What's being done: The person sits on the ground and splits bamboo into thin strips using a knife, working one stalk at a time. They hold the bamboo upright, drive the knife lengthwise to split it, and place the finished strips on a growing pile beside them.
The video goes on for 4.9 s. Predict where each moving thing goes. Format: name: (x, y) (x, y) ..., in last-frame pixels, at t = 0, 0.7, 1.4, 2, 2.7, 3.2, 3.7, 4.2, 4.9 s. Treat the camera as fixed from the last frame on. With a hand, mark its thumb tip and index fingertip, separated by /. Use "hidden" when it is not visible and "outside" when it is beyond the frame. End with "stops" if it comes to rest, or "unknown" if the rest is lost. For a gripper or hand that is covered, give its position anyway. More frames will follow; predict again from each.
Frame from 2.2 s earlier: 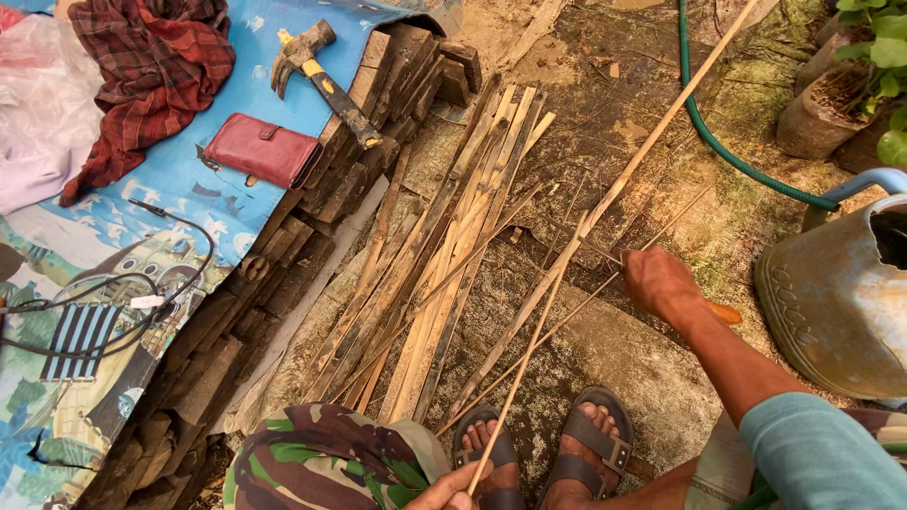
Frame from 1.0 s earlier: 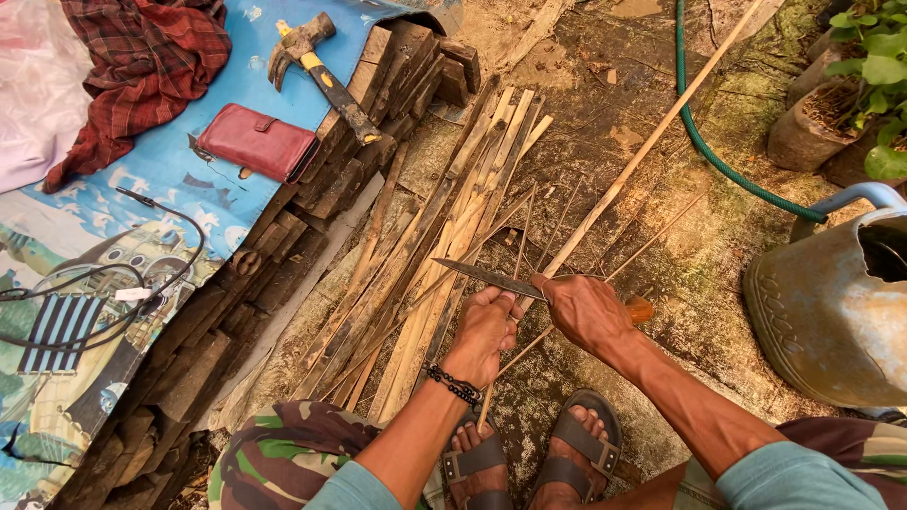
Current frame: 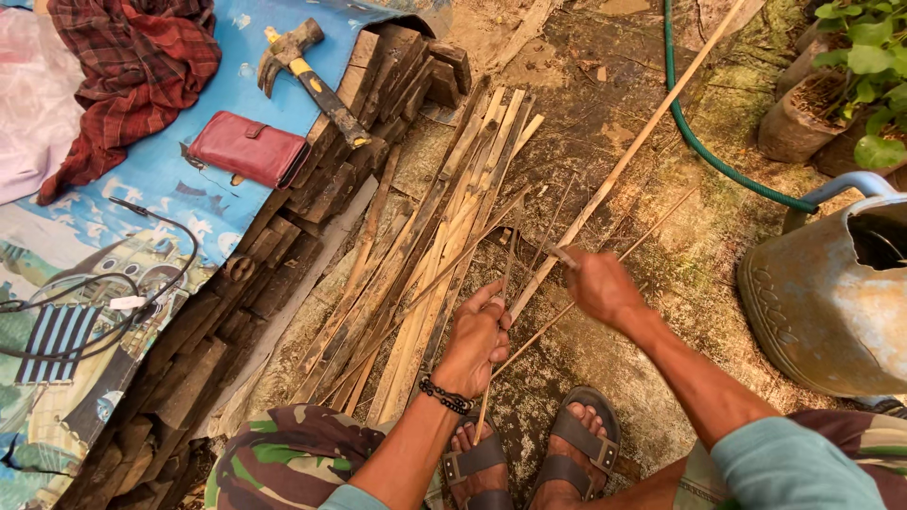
knife with wooden handle: (570, 262) (587, 249) (551, 265) (623, 252) (546, 250) (527, 286) (542, 258) (507, 276) (504, 311)
short thin bamboo strip: (497, 333) (526, 313) (484, 305) (528, 317) (493, 244) (518, 239) (451, 253) (464, 244) (463, 249)
watering can with blue handle: (829, 293) (829, 293) (829, 293) (829, 293) (829, 293) (829, 293) (829, 293) (829, 293) (863, 287)
left hand: (498, 305)/(502, 284) (520, 317)/(527, 297) (484, 280)/(500, 277) (526, 310)/(545, 304) (506, 248)/(521, 240) (517, 260)/(540, 265) (458, 232)/(473, 257) (495, 251)/(494, 258) (491, 271)/(488, 280)
right hand: (580, 269)/(564, 261) (596, 255)/(581, 248) (543, 270)/(538, 253) (604, 247)/(603, 254) (550, 264)/(516, 266) (529, 301)/(494, 305) (516, 268)/(510, 253) (506, 300)/(522, 243) outside

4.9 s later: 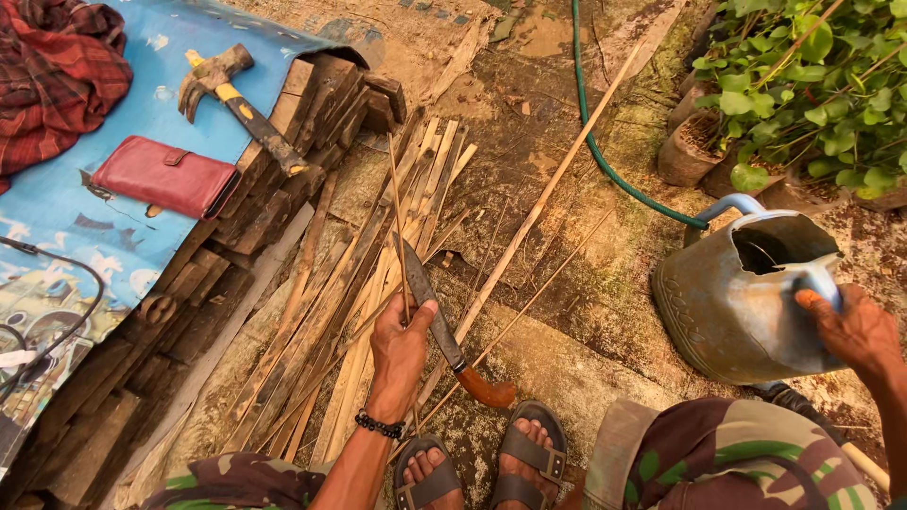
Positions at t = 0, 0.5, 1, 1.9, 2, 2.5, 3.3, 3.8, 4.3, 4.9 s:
knife with wooden handle: (448, 343) (451, 333) (524, 305) (670, 364) (678, 363) (642, 368) (548, 314) (488, 306) (469, 338) (459, 351)
short thin bamboo strip: (404, 283) (411, 270) (496, 228) (612, 302) (623, 303) (628, 341) (637, 316) stops
long thin bamboo strip: (524, 307) (524, 307) (524, 307) (524, 307) (524, 307) (498, 327) (473, 250) (441, 253) (419, 292) (404, 302)
watering can with blue handle: (744, 297) (777, 334) (799, 372) (752, 377) stops
left hand: (433, 303)/(431, 312) (439, 296)/(432, 294) (515, 263)/(510, 273) (614, 324)/(612, 323) (572, 314)/(571, 315) (475, 336)/(474, 344) (446, 257)/(462, 257) (440, 302)/(449, 301) (427, 338)/(434, 345) (409, 349)/(423, 350)
right hand: (789, 281)/(826, 297) (807, 307)/(841, 316) (841, 358)/(866, 335) (630, 388)/(633, 392) (638, 383)/(645, 390) (616, 383)/(631, 405) (540, 323)/(533, 304) (509, 313)/(494, 301) (501, 341)/(488, 334) (485, 340)/(474, 341)

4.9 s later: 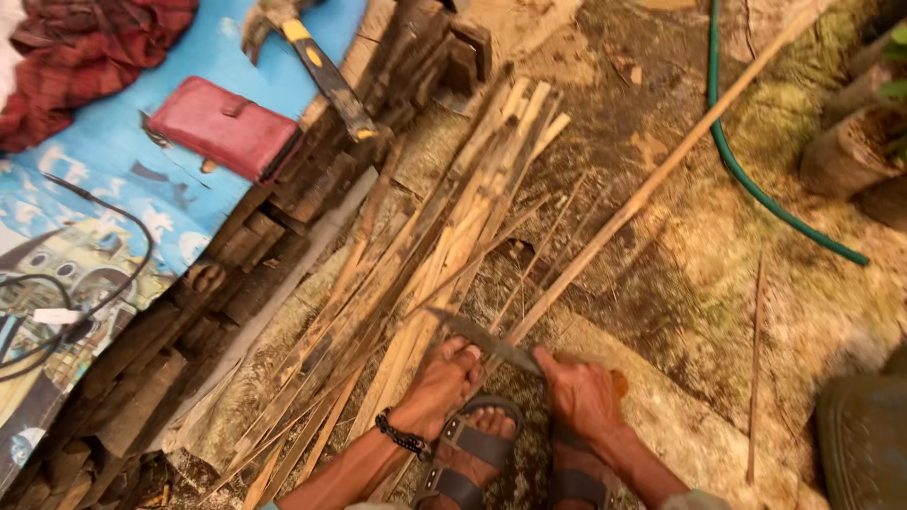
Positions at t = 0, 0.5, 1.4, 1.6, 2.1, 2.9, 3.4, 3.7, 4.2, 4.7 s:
knife with wooden handle: (524, 361) (533, 341) (687, 278) (636, 300) (532, 348) (551, 317) (565, 303) (617, 274) (674, 270) (548, 327)
long thin bamboo strip: (489, 334) (492, 340) (462, 358) (483, 339) (502, 326) (496, 325) (493, 332) (491, 351) (486, 361) (482, 335)
left hand: (472, 356)/(486, 358) (469, 354)/(483, 353) (433, 373)/(449, 373) (467, 356)/(474, 365) (499, 341)/(502, 343) (492, 336)/(501, 316) (486, 338)/(495, 319) (483, 359)/(495, 338) (470, 371)/(489, 354) (477, 346)/(485, 329)
right hand: (556, 355)/(543, 353) (570, 347)/(560, 347) (695, 277)/(694, 314) (643, 316)/(635, 308) (556, 348)/(560, 358) (573, 317)/(570, 331) (583, 308)/(579, 316) (621, 281)/(621, 304) (683, 259)/(688, 301) (569, 335)/(569, 336)

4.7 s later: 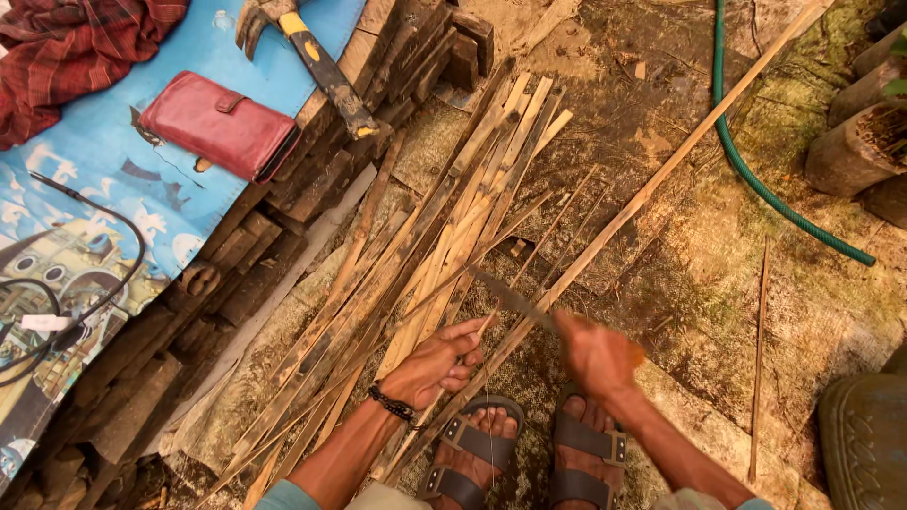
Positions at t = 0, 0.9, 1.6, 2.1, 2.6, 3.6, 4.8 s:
knife with wooden handle: (546, 320) (555, 300) (610, 274) (588, 300) (518, 323) (575, 297) (640, 257)
long thin bamboo strip: (479, 333) (468, 349) (450, 373) (463, 350) (476, 349) (461, 386) (455, 392)
left hand: (473, 341)/(482, 324) (459, 356)/(475, 338) (441, 380)/(462, 363) (454, 358)/(475, 346) (468, 357)/(479, 349) (449, 389)/(467, 372) (435, 407)/(454, 392)
right hand: (568, 329)/(567, 330) (578, 304)/(570, 310) (633, 276)/(626, 284) (606, 302)/(592, 295) (548, 329)/(540, 332) (601, 296)/(593, 291) (611, 260)/(602, 262)

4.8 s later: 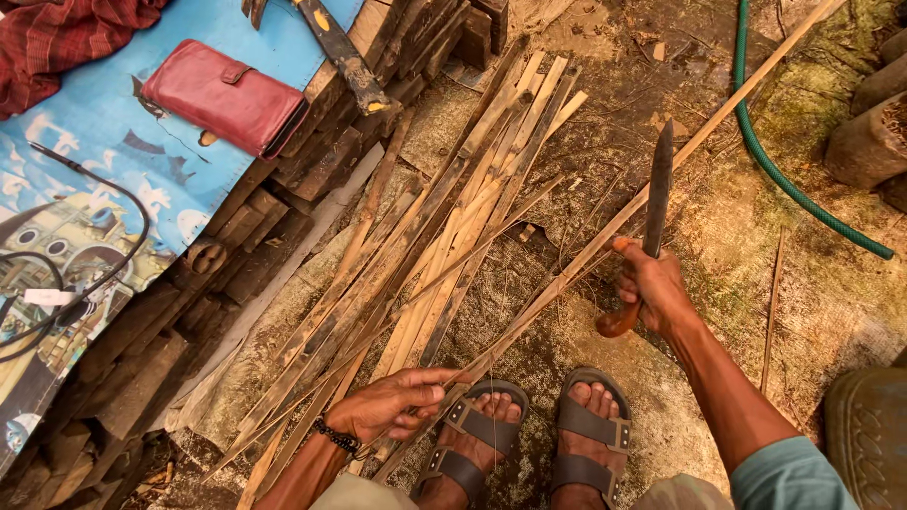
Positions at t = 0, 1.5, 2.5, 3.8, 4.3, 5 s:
knife with wooden handle: (652, 244) (616, 284) (564, 298) (589, 283) (562, 298) (547, 320)
long thin bamboo strip: (461, 375) (481, 351) (480, 339) (471, 344) (467, 355) (469, 356)
left hand: (440, 390)/(458, 376) (476, 361)/(493, 346) (473, 354)/(487, 334) (461, 359)/(480, 327) (475, 347)/(481, 332) (470, 353)/(488, 350)
right hand: (622, 246)/(613, 249) (619, 277)/(624, 305) (586, 292)/(590, 301) (607, 292)/(598, 292) (579, 300)/(581, 317) (571, 317)/(572, 328)

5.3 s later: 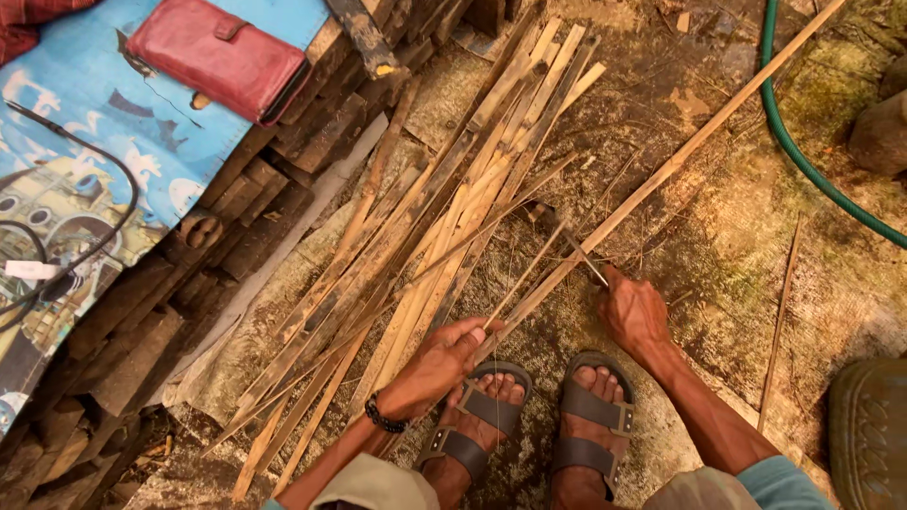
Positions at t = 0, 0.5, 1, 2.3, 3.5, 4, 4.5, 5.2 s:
knife with wooden handle: (601, 279) (600, 268) (636, 265) (728, 200) (531, 282) (588, 239) (637, 245) (528, 291)
long thin bamboo strip: (479, 333) (479, 337) (476, 331) (521, 323) (321, 391) (482, 57) (527, 181) (540, 264)
left hand: (482, 333)/(501, 326) (477, 336)/(496, 335) (474, 336)/(486, 326) (458, 348)/(474, 370) (395, 350)/(416, 361) (531, 207)/(510, 166) (507, 208)/(526, 206) (541, 306)/(525, 318)
right hand: (611, 281)/(604, 279) (619, 283)/(608, 283) (638, 274)/(629, 258) (689, 202)/(681, 201) (511, 301)/(507, 292) (550, 246)/(532, 256) (609, 251)/(601, 226) (554, 300)/(542, 286)

